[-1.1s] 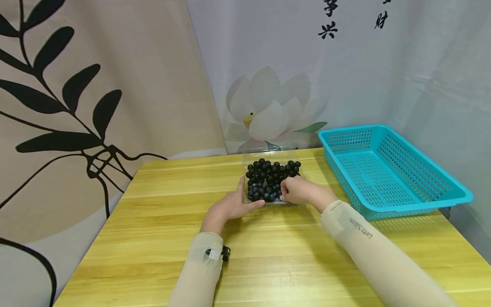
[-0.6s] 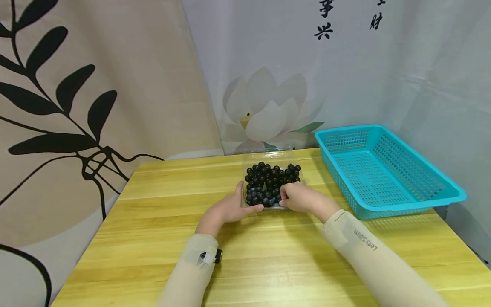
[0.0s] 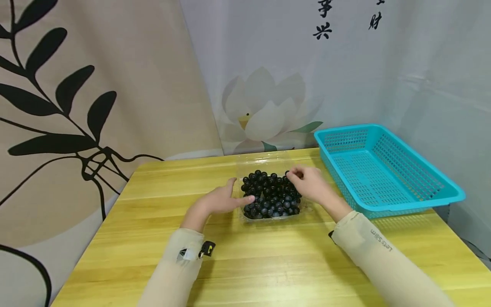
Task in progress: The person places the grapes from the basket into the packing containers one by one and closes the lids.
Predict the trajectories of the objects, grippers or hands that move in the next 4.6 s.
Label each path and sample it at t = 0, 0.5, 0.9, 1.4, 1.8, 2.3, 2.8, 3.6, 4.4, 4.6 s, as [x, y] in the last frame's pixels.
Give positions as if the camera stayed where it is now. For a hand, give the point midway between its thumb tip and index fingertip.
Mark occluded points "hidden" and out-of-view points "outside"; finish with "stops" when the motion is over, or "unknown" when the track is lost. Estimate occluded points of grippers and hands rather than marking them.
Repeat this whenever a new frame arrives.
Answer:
left hand: [239, 185] [231, 168] [234, 172] [235, 173] [233, 174] [233, 173] [238, 187] [249, 193] [250, 188] [251, 189]
right hand: [283, 177] [294, 166] [290, 172] [293, 172] [296, 168] [292, 168] [291, 183] [291, 188] [296, 196] [297, 197]

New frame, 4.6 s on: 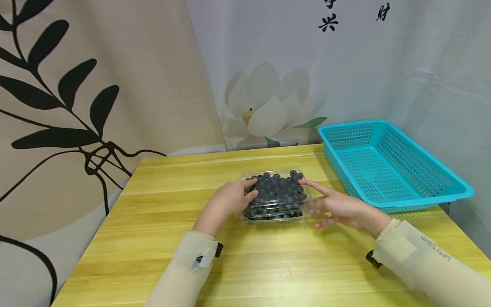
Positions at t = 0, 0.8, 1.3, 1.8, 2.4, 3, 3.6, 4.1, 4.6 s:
left hand: [254, 185] [251, 187] [249, 192] [243, 200] [243, 197] [241, 213] stops
right hand: [301, 193] [304, 215] [304, 216] [304, 216] [303, 213] stops

